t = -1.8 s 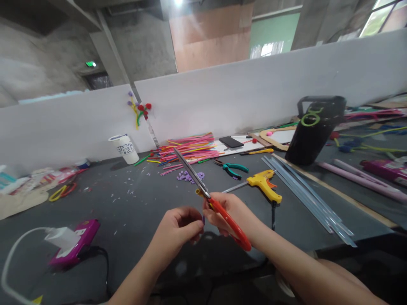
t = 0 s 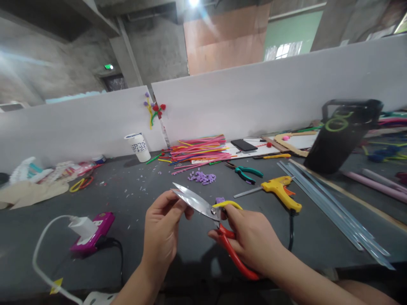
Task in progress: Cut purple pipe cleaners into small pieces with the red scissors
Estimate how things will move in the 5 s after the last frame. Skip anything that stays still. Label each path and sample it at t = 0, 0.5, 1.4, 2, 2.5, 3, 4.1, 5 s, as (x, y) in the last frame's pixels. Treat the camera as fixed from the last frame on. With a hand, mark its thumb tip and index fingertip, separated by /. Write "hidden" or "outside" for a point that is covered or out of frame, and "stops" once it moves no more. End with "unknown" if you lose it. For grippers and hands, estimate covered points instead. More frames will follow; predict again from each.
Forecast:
red and yellow handled scissors: (216, 215) (219, 213) (231, 195) (244, 183) (251, 185) (258, 187) (241, 165) (228, 166)
small purple pipe cleaner piece: (182, 195) (186, 196) (220, 214) hidden hidden hidden hidden hidden
left hand: (186, 200)/(186, 200) (186, 200)/(185, 199) (218, 209)/(221, 216) (211, 209)/(215, 212) (215, 208)/(218, 209) (216, 208)/(217, 211) (206, 184)/(209, 185) (217, 175)/(213, 173)
right hand: (213, 229)/(224, 223) (214, 227)/(228, 230) (223, 209)/(226, 212) (233, 190)/(229, 191) unknown

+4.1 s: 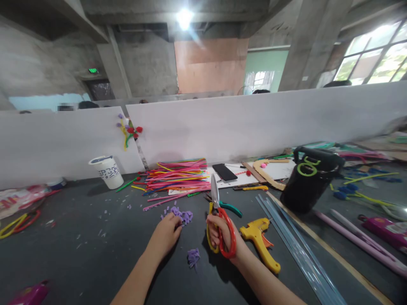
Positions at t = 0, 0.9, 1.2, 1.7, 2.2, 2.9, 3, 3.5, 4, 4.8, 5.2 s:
red and yellow handled scissors: (217, 211) (202, 212) (205, 214) (203, 219) (202, 220) (198, 225) (197, 226) outside outside (164, 245) (168, 253)
small purple pipe cleaner piece: hidden (189, 221) (195, 227) (193, 232) (194, 235) (172, 242) (166, 250) outside hidden hidden hidden
left hand: (180, 227)/(183, 228) (190, 225)/(186, 220) (194, 232)/(193, 224) (191, 238)/(189, 231) (197, 238)/(195, 241) (175, 248)/(172, 247) (168, 258)/(165, 255) outside unknown
right hand: (210, 216)/(210, 224) (190, 220)/(196, 224) (196, 222)/(201, 233) (193, 229)/(199, 239) (193, 231)/(197, 234) (191, 234)/(194, 243) (188, 236)/(195, 242) outside outside (150, 273)/(155, 249) (156, 277)/(160, 254)

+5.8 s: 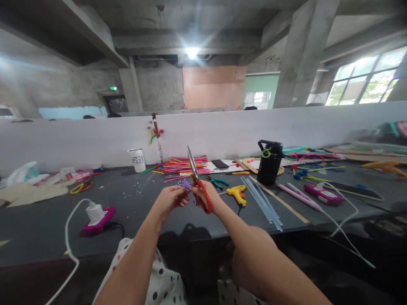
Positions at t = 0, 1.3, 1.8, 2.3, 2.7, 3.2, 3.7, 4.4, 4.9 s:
red and yellow handled scissors: (198, 180) (197, 182) (184, 195) (184, 196) (184, 196) (178, 196) (195, 182) (200, 178) (190, 185)
small purple pipe cleaner piece: (189, 190) (188, 187) (167, 181) (166, 181) (165, 181) (161, 179) (184, 189) (187, 187) (177, 184)
left hand: (188, 191)/(188, 195) (185, 188)/(184, 187) (169, 183)/(166, 180) (167, 182)/(164, 180) (167, 182)/(162, 180) (163, 180)/(157, 179) (184, 191)/(181, 188) (184, 190)/(183, 187) (176, 184)/(173, 183)
right hand: (190, 188)/(192, 191) (187, 188)/(191, 192) (179, 202)/(185, 208) (179, 202)/(184, 210) (179, 201)/(185, 211) (172, 203)/(182, 211) (186, 190)/(189, 192) (191, 188)/(194, 191) (186, 194)/(192, 195)

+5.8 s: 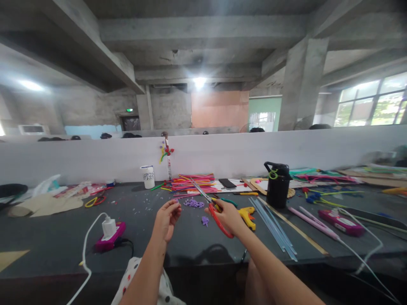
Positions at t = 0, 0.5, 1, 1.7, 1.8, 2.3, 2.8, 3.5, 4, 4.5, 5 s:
red and yellow handled scissors: (211, 202) (203, 221) (202, 222) (203, 222) (203, 222) (203, 222) (203, 221) (203, 221) (212, 208) (208, 212) (207, 216)
small purple pipe cleaner piece: (179, 202) (184, 202) (181, 201) (181, 201) (181, 201) (181, 202) (181, 202) (183, 204) (203, 221) (203, 221) (191, 207)
left hand: (180, 204)/(176, 202) (186, 205)/(183, 203) (182, 203)/(181, 201) (183, 204)/(181, 201) (183, 203)/(181, 201) (183, 203)/(180, 201) (182, 204)/(180, 201) (183, 204)/(179, 203) (204, 224)/(201, 218) (204, 227)/(205, 227) (192, 210)/(191, 209)
right hand: (207, 211)/(210, 211) (202, 226)/(206, 227) (199, 229)/(207, 230) (199, 229)/(208, 228) (199, 229)/(208, 228) (199, 228)/(209, 228) (200, 229)/(210, 229) (200, 227)/(204, 230) (205, 216)/(206, 221) (206, 221)/(206, 223) (202, 222)/(205, 223)

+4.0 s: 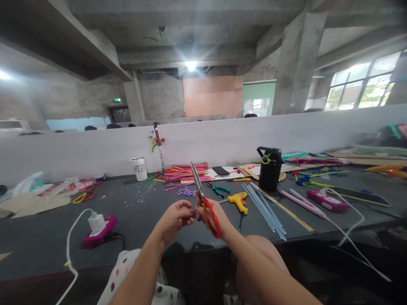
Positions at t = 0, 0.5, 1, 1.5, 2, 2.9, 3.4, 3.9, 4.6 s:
red and yellow handled scissors: (203, 197) (199, 201) (198, 205) (194, 212) (195, 212) (196, 211) (193, 195) (201, 196) (198, 200)
small purple pipe cleaner piece: (194, 211) (194, 210) (180, 198) (170, 195) (170, 195) (171, 195) (177, 197) (193, 210) (190, 207)
left hand: (195, 214)/(192, 208) (195, 217)/(196, 216) (182, 200)/(181, 200) (171, 195)/(170, 193) (171, 195)/(171, 194) (171, 195)/(171, 194) (178, 198)/(179, 200) (194, 212)/(194, 216) (192, 212)/(191, 208)
right hand: (196, 206)/(197, 210) (197, 211)/(197, 212) (193, 212)/(197, 212) (189, 218)/(196, 217) (189, 218)/(198, 217) (190, 217)/(200, 218) (189, 202)/(192, 210) (194, 205)/(196, 209) (197, 211)/(196, 211)

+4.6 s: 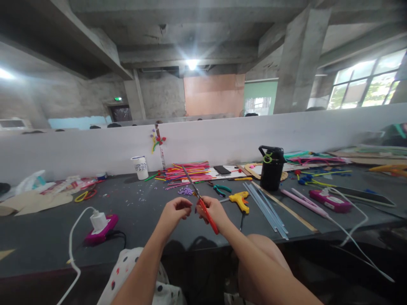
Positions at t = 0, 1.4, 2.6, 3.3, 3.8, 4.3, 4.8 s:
red and yellow handled scissors: (200, 198) (194, 202) (193, 211) stops
small purple pipe cleaner piece: (191, 206) (172, 195) (168, 194) stops
left hand: (193, 210)/(192, 207) (173, 195)/(172, 194) (171, 194)/(172, 193) stops
right hand: (199, 209)/(197, 210) (197, 212)/(196, 206) (192, 219)/(197, 216) (192, 219)/(199, 217) stops

